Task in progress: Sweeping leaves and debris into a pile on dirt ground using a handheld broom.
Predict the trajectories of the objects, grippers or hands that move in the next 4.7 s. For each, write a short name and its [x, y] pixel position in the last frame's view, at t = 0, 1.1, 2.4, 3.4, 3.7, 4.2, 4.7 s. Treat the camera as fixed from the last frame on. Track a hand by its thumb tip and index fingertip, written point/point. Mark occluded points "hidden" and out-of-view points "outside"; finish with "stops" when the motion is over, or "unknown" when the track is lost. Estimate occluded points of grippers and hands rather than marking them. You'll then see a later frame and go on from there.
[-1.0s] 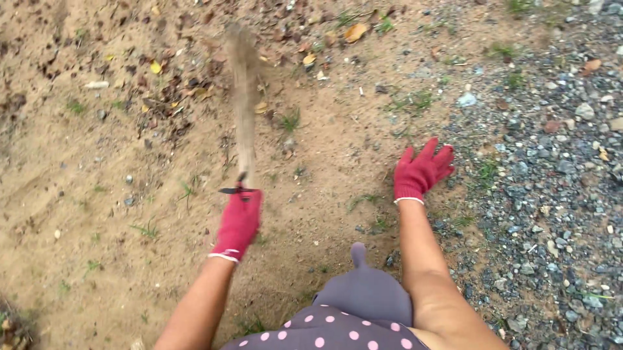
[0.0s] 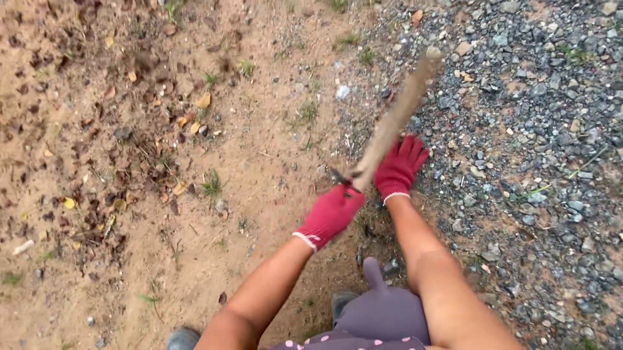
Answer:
handheld straw broom: [388, 131] [317, 128] [189, 152] [261, 135] [259, 111] [337, 32] outside
left hand: [359, 196]/[349, 188] [308, 179]/[306, 182] [214, 197]/[219, 200] [220, 182]/[219, 177] [220, 182]/[225, 183] [207, 176]/[214, 180] [248, 181]/[250, 184]
right hand: [382, 154]/[402, 138] [374, 144]/[395, 127] [375, 148]/[398, 126] [282, 178]/[294, 163] [274, 151]/[282, 138] [339, 86]/[352, 59] [400, 37]/[416, 15]

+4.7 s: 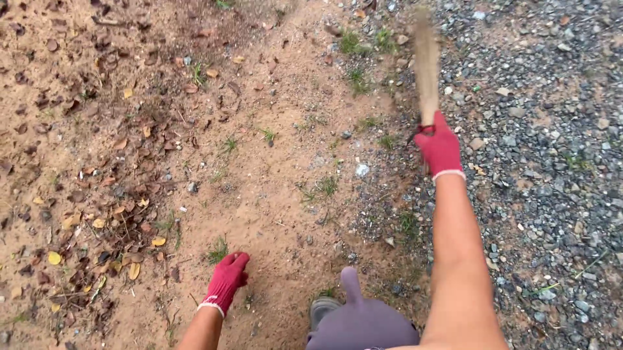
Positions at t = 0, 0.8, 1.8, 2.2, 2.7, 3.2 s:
handheld straw broom: [427, 86] [367, 28] outside [231, 29] [231, 24] [249, 44]
left hand: [247, 253]/[249, 255] [241, 179]/[218, 176] [242, 179]/[219, 176] [239, 179]/[217, 177] stops
right hand: [417, 133]/[432, 114] [365, 70]/[376, 54] [309, 9]/outside [273, 67]/[267, 39] [250, 57]/[250, 40] [273, 86]/[275, 58]

